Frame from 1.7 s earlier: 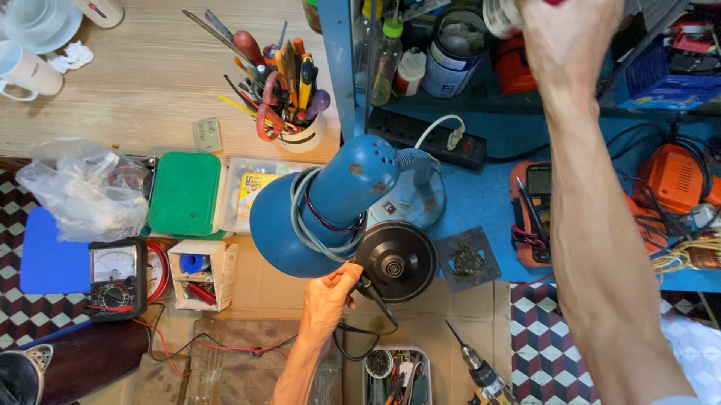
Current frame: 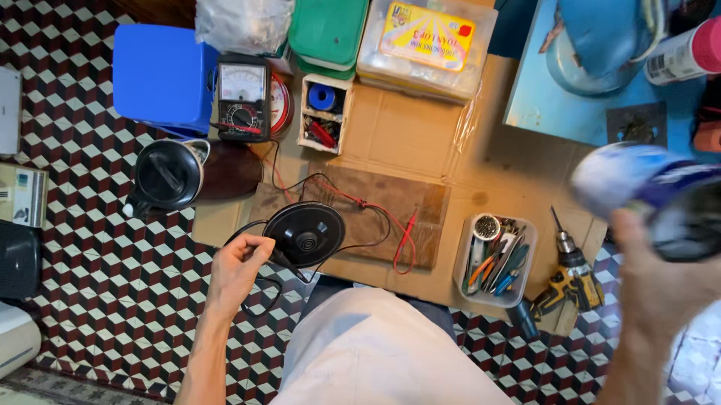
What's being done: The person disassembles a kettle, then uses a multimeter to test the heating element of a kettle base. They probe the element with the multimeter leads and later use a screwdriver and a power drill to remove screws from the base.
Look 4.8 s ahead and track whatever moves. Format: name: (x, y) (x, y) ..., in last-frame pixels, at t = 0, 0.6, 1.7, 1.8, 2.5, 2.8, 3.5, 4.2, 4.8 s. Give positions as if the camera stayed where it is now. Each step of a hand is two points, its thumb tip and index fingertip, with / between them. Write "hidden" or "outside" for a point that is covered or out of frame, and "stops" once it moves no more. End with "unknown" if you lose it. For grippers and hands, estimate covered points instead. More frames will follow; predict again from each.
round black kettle base with cord: (304, 235) (218, 283) (260, 299) (260, 300) (262, 314) (260, 315) (249, 323) (289, 292) (305, 275)
open blue and white tin can: hidden (373, 220) (413, 208) (413, 208) (413, 208) (413, 208) (413, 208) hidden hidden
small wooden block: (274, 202) (274, 202) (274, 202) (274, 202) (274, 202) (274, 202) (270, 228) (367, 207) (424, 230)
black multimeter probe: (287, 263) (200, 308) (238, 318) (239, 321) (242, 337) (240, 338) (237, 342) (268, 305) (282, 289)
left hand: (269, 245)/(271, 248) (182, 290)/(187, 290) (221, 307)/(224, 307) (222, 307)/(225, 308) (229, 329)/(231, 329) (229, 328)/(232, 327) (218, 334)/(223, 334) (257, 289)/(260, 286) (273, 269)/(274, 269)

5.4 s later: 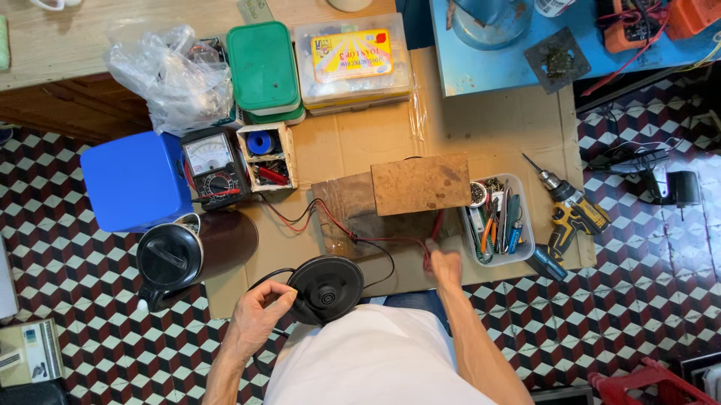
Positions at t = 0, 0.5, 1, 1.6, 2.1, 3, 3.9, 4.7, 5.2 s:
round black kettle base with cord: (324, 290) (327, 289) (359, 211) (403, 150) (401, 141) (407, 133) (400, 146) stops
red multimeter probe: (436, 226) (436, 226) (436, 226) (436, 226) hidden hidden (524, 144) (436, 139) (427, 136)
black multimeter probe: (309, 309) (309, 309) (337, 234) (395, 177) (401, 180) (391, 195) (402, 187) (404, 179) (404, 180)
left hand: (292, 294)/(293, 296) (295, 292)/(296, 294) (316, 218)/(320, 222) (372, 153)/(371, 156) (384, 162)/(386, 168) (365, 164)/(369, 169) (386, 162)/(386, 165) (389, 155)/(388, 162) (388, 156)/(388, 162)
right hand: (425, 241)/(429, 254) (392, 229)/(389, 230) (433, 228)/(446, 223) (449, 187)/(449, 178) (405, 194)/(399, 169) (417, 215)/(427, 215) (504, 141)/(519, 129) (420, 136)/(420, 134) (410, 136)/(412, 135)

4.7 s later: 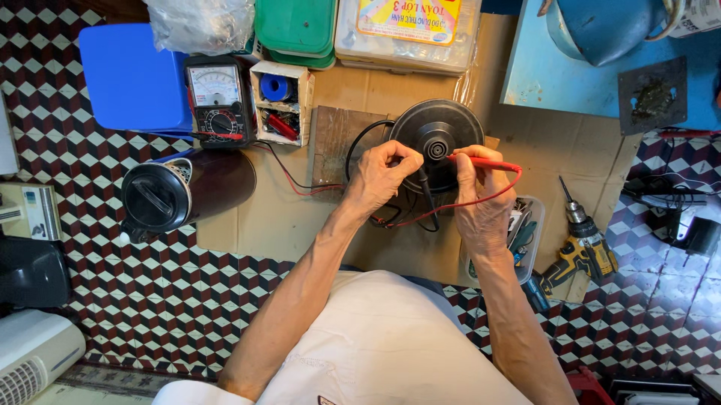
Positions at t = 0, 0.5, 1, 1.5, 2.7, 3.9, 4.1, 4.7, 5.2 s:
red multimeter probe: (482, 163) (473, 158) (475, 153) (470, 154) (473, 157) (474, 154) (475, 153) (478, 153) (487, 196)
black multimeter probe: (427, 191) (427, 192) (430, 195) (427, 199) (428, 199) (434, 202) (436, 203) (437, 201) (431, 199)
right hand: (463, 157)/(464, 153) (451, 155)/(454, 152) (450, 152)/(452, 152) (448, 157)/(452, 155) (449, 157)/(450, 156) (449, 155)/(451, 154) (449, 155)/(450, 154) (451, 155)/(454, 152) (459, 184)/(460, 179)

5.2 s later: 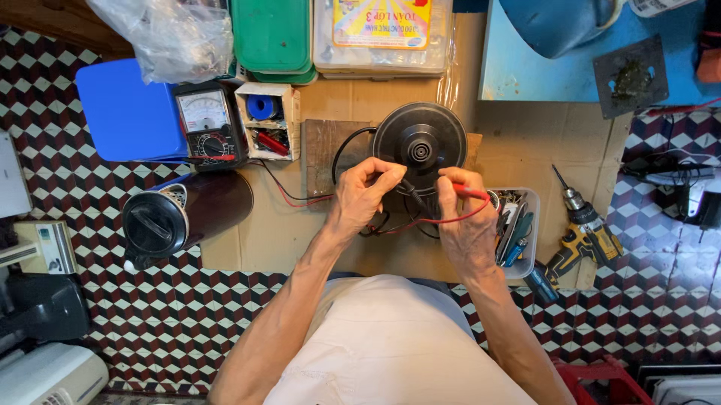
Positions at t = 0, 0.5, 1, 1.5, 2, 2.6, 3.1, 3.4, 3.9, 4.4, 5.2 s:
red multimeter probe: (469, 192) (422, 206) (415, 216) (417, 221) (416, 223) (443, 176) (413, 220) (424, 224) (430, 219) (482, 187) (447, 161)
black multimeter probe: (417, 199) (409, 199) (404, 204) (401, 205) (401, 207) (380, 185) (397, 186) (396, 189) (403, 191) (411, 193) (413, 182)
left hand: (397, 173)/(400, 175) (389, 181)/(394, 177) (380, 193)/(377, 174) (381, 203)/(385, 181) (376, 200)/(384, 193) (341, 177)/(346, 174) (368, 176)/(369, 164) (377, 191)/(376, 172) (378, 183)/(377, 175) (379, 181)/(377, 174) (398, 168)/(393, 166)
right hand: (441, 183)/(442, 178) (416, 216)/(415, 202) (417, 222)/(417, 201) (417, 226)/(414, 203) (418, 224)/(422, 200) (446, 179)/(456, 161) (404, 205)/(405, 182) (410, 209)/(407, 187) (418, 206)/(425, 178) (456, 172)/(464, 158) (422, 155)/(432, 147)

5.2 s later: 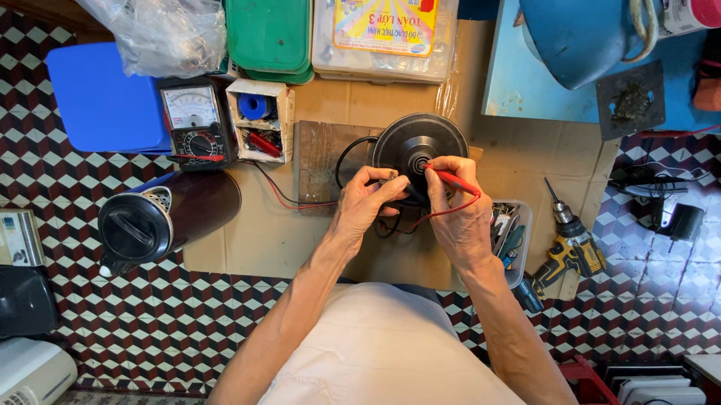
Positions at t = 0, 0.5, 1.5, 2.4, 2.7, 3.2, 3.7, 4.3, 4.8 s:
red multimeter probe: (453, 180) (446, 177) (434, 185) (436, 202) stops
right hand: (428, 172)/(438, 164) (424, 170)/(431, 164) (416, 180)/(423, 172) (423, 191)/(431, 181) (421, 192)/(429, 183) (422, 195)/(428, 185) stops

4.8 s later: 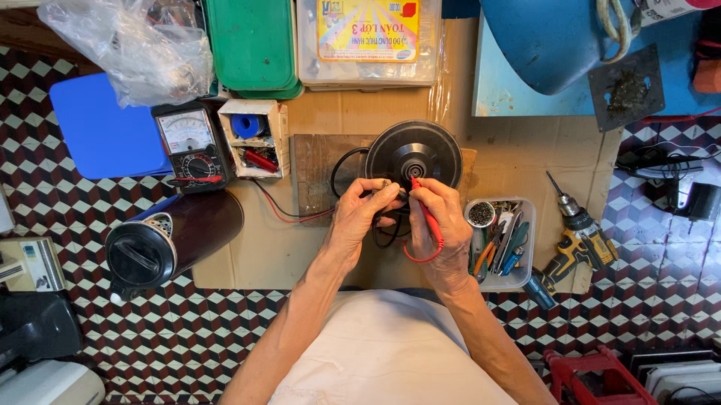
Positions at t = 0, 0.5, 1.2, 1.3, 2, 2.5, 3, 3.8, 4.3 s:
red multimeter probe: (428, 210) (423, 210) (425, 206) (424, 207) (440, 214) (446, 208) (448, 194) (454, 204) (456, 210)
left hand: (390, 189)/(387, 184) (392, 190)/(388, 184) (396, 188)/(393, 182) (395, 188)/(392, 182) (381, 205)/(362, 148) (412, 182)/(415, 155) (417, 184)/(408, 160) (416, 182)/(407, 155) (410, 189)/(431, 157)
right hand: (411, 200)/(415, 190) (408, 200)/(412, 187) (409, 196)/(410, 187) (409, 195)/(410, 186) (425, 202)/(432, 190) (429, 194)/(437, 185) (427, 182)/(433, 182) (444, 193)/(438, 182) (437, 195)/(436, 185)

